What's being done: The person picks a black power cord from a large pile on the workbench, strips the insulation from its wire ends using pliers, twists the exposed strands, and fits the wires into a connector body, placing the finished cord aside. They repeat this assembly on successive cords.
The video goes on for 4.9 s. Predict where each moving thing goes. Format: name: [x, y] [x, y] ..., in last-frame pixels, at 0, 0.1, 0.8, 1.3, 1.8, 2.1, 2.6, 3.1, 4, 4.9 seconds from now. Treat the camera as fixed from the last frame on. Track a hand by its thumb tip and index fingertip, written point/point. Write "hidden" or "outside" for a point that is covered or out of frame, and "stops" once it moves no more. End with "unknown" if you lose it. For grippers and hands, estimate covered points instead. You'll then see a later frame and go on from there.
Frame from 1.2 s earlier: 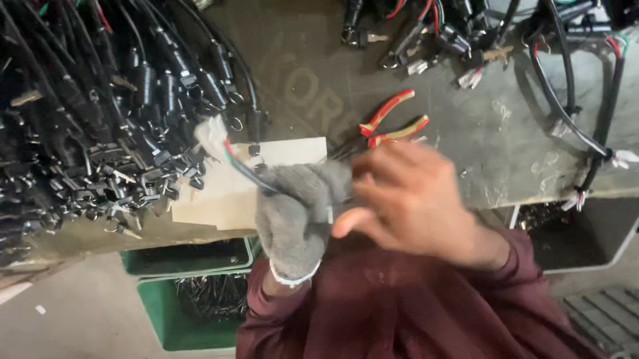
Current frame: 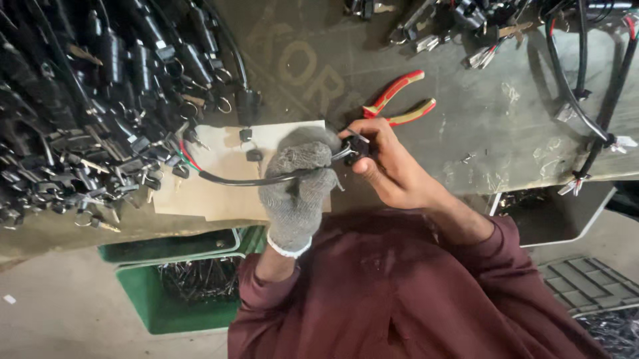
black key switch with cord: [305, 173] [301, 168] [309, 166] [329, 159] [324, 217] [336, 154] [321, 151] [351, 184] [338, 176] [352, 192]
red and yellow pliers: [385, 109] [385, 109] [385, 109] [385, 109] [385, 109] [385, 109] [381, 121] [372, 160] [372, 173] [376, 176]
left hand: [337, 171]/[322, 153] [340, 175]/[321, 159] [336, 165]/[330, 153] [350, 175]/[344, 139] [354, 227]/[362, 209] [350, 175]/[357, 163] [325, 174]/[333, 153] [328, 188]/[327, 142] [338, 186]/[303, 159] [354, 228]/[349, 163]
right hand: [357, 162]/[349, 132] [355, 164]/[344, 139] [347, 175]/[336, 145] [350, 175]/[340, 174] [358, 225]/[349, 226] [355, 175]/[349, 148] [373, 145]/[384, 100] [365, 158]/[360, 136] [361, 168]/[374, 159] [356, 177]/[362, 157]

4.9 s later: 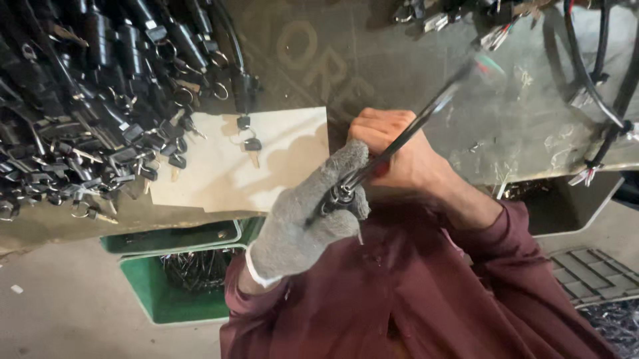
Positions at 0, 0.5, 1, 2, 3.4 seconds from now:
black key switch with cord: [354, 181] [12, 165] [193, 89] stops
red and yellow pliers: [379, 165] [393, 98] [400, 90] stops
black key switch with cord: hidden hidden hidden [373, 224] [320, 141]
left hand: [356, 219]/[352, 151] [151, 141]/[57, 113] [324, 155]/[296, 118] [336, 156]/[334, 135] [320, 175]/[339, 165]
right hand: [358, 166]/[365, 145] [371, 97]/[393, 35] unknown

